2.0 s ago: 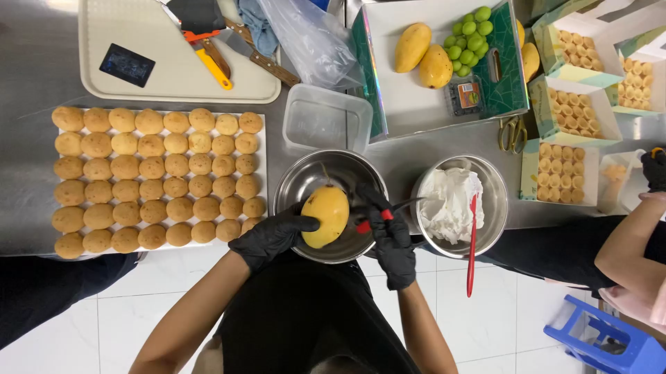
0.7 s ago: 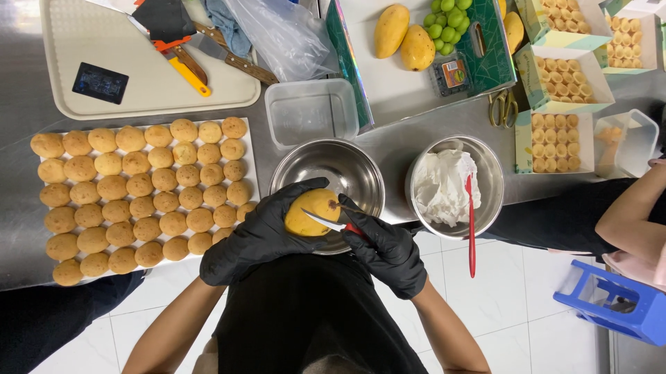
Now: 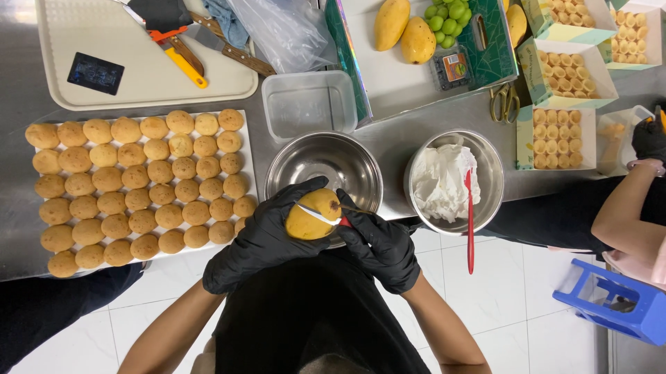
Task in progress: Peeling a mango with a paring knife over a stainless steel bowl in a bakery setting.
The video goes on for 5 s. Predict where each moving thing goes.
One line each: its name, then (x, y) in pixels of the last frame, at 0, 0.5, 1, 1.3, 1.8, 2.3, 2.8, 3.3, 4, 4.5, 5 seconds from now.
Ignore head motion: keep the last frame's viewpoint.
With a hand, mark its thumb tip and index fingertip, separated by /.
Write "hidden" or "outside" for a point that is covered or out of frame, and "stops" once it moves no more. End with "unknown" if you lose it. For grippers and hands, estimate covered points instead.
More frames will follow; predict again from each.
yellow mango: (313, 214) (305, 224) (314, 236) (333, 222) (307, 196) (308, 187) (309, 199) (305, 212) (309, 222) (308, 232) (304, 239)
red-handled paring knife: (335, 221) (342, 221) (352, 208) (325, 185) (343, 203) (343, 219) (330, 223) (335, 233) (334, 224) (334, 223) (340, 216)
left hand: (330, 242)/(321, 185) (319, 251)/(314, 192) (323, 263)/(326, 208) (333, 251)/(333, 186) (290, 166)/(316, 170) (290, 154)/(319, 158) (291, 167)/(309, 168) (294, 176)/(312, 180) (301, 187)/(320, 189) (296, 186)/(324, 193) (296, 194)/(321, 196)
right hand: (343, 229)/(344, 207) (347, 232)/(346, 207) (361, 210)/(346, 210) (340, 195)/(318, 189) (343, 216)/(345, 186) (350, 228)/(347, 198) (339, 232)/(335, 199) (345, 245)/(334, 208) (354, 239)/(338, 202) (349, 237)/(337, 204) (352, 234)/(340, 201)

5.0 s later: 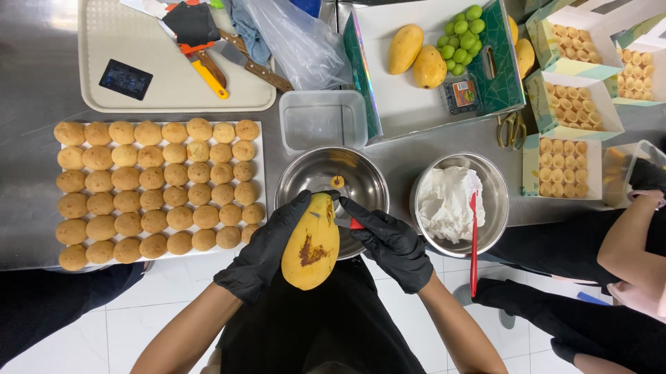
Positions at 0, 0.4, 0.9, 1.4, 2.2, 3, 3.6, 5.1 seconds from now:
yellow mango: (311, 242) (319, 244) (319, 240) (317, 227) (308, 194) (307, 209) (310, 216) (308, 234)
red-handled paring knife: (347, 221) (345, 208) (340, 198) (344, 192) (331, 232) (335, 238) (335, 230) (354, 194)
left hand: (306, 197)/(330, 201) (311, 201)/(332, 203) (316, 205)/(333, 202) (319, 196)/(329, 189) (287, 167)/(315, 169) (294, 174)/(316, 177) (300, 181)/(322, 185) (313, 200)/(327, 191)
right hand: (357, 240)/(348, 207) (355, 225)/(350, 197) (352, 217)/(347, 196) (337, 220)/(337, 198) (338, 242)/(339, 212) (346, 243)/(344, 213) (349, 241)/(345, 207) (362, 210)/(360, 190)

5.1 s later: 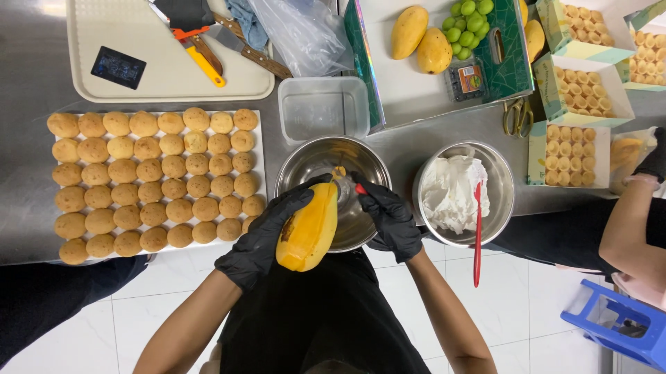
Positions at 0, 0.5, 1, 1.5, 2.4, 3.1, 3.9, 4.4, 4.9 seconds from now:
yellow mango: (308, 228) (308, 206) hidden hidden (311, 207) (316, 217) (315, 227) (316, 215) (306, 210)
red-handled paring knife: (355, 186) (360, 186) (337, 222) (327, 223) (343, 218) (348, 206) (352, 188) (352, 183) (365, 196)
left hand: (313, 193)/(327, 184) (299, 176)/(316, 173) unknown
right hand: (363, 202)/(361, 182) (355, 212)/(358, 187) (347, 232)/(348, 203) (344, 232)/(343, 201) (354, 227)/(354, 197) (358, 220)/(356, 190) (362, 203)/(357, 179) (350, 220)/(349, 189) (373, 215)/(370, 196)

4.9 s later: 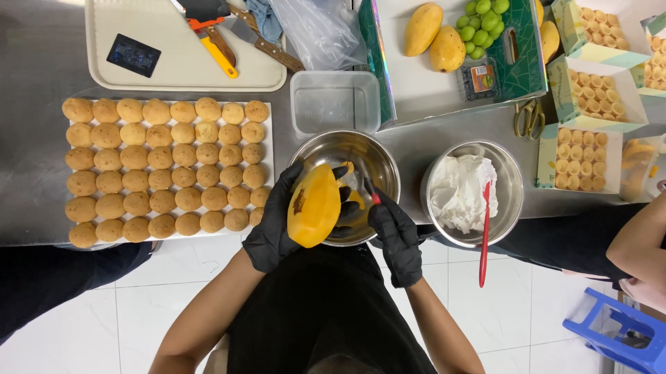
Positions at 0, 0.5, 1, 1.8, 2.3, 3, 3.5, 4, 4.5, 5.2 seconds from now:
yellow mango: (313, 206) (320, 181) (319, 186) (324, 208) (320, 215) (324, 231) (328, 219) (313, 183) (323, 183) (319, 197)
red-handled paring knife: (373, 193) (345, 225) (343, 221) (352, 220) (353, 212) (360, 196) (361, 185) (359, 200) (338, 212) (348, 213)
left hand: (300, 170)/(332, 171) (305, 145)/(327, 145) (305, 155)/(322, 149) (318, 175)/(339, 169) (323, 179)/(341, 172) (328, 198)/(345, 186) (326, 186)/(345, 171) (305, 154)/(321, 155) (312, 153)/(324, 153) (321, 165)/(338, 163)
right hand: (380, 213)/(378, 194) (359, 237)/(360, 209) (359, 230)/(359, 202) (363, 229)/(365, 201) (367, 221)/(369, 193) (371, 213)/(370, 184) (352, 216)/(355, 188) (363, 214)/(370, 183) (351, 222)/(353, 194) (359, 220)/(363, 193)

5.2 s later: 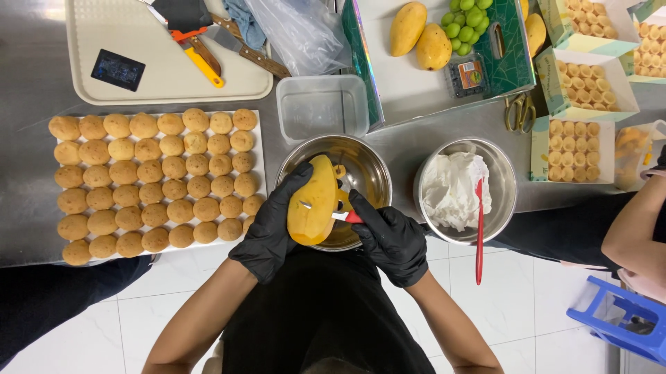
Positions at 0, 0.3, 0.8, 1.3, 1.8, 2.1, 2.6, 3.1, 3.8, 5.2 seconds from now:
yellow mango: (312, 202) (315, 210) (315, 223) (315, 231) (312, 226) (319, 215) (320, 191) (321, 200) (325, 216) (317, 235)
red-handled paring knife: (341, 216) (345, 214) (350, 206) (352, 197) (361, 191) (362, 179) (352, 228) (346, 231) (349, 220) (356, 193)
left hand: (312, 170)/(330, 167) (312, 181)/(329, 172) (315, 194)/(329, 185) (321, 211)/(333, 191) (319, 202)/(330, 187) (316, 192)/(329, 180) (317, 165)/(329, 157) (322, 171)/(333, 160) (323, 180)/(342, 168) (327, 202)/(342, 187)
right hand: (353, 223)/(355, 196) (357, 219)/(358, 193) (360, 212)/(361, 186) (366, 210)/(359, 189) (376, 203)/(364, 196) (348, 204)/(348, 181) (365, 239)/(367, 210) (359, 237)/(362, 210) (362, 224)/(364, 197) (374, 206)/(362, 199)

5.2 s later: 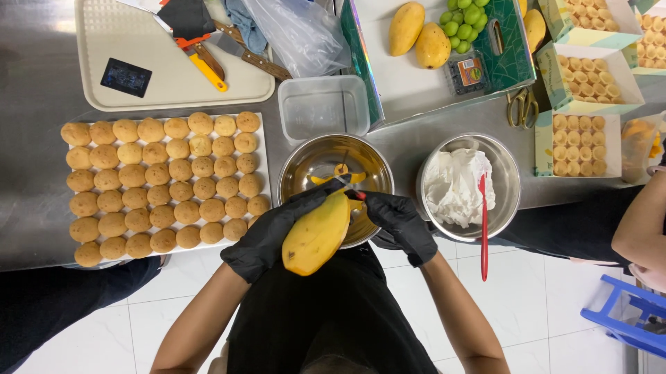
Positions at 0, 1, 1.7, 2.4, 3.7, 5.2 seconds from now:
yellow mango: (316, 233) (307, 186) (313, 204) (319, 214) (320, 219) (313, 188)
red-handled paring knife: (356, 192) (339, 223) (337, 224) (345, 214) (353, 196) (345, 221)
left hand: (326, 200)/(340, 186) (301, 156)/(314, 154) (313, 177)/(329, 173) (314, 180)/(336, 171) (316, 246)/(333, 186) (306, 151)/(326, 154)
right hand: (373, 204)/(362, 198) (355, 232)/(353, 204) (354, 233)/(351, 204) (361, 223)/(357, 195) (371, 208)/(365, 181) (359, 228)/(359, 202)

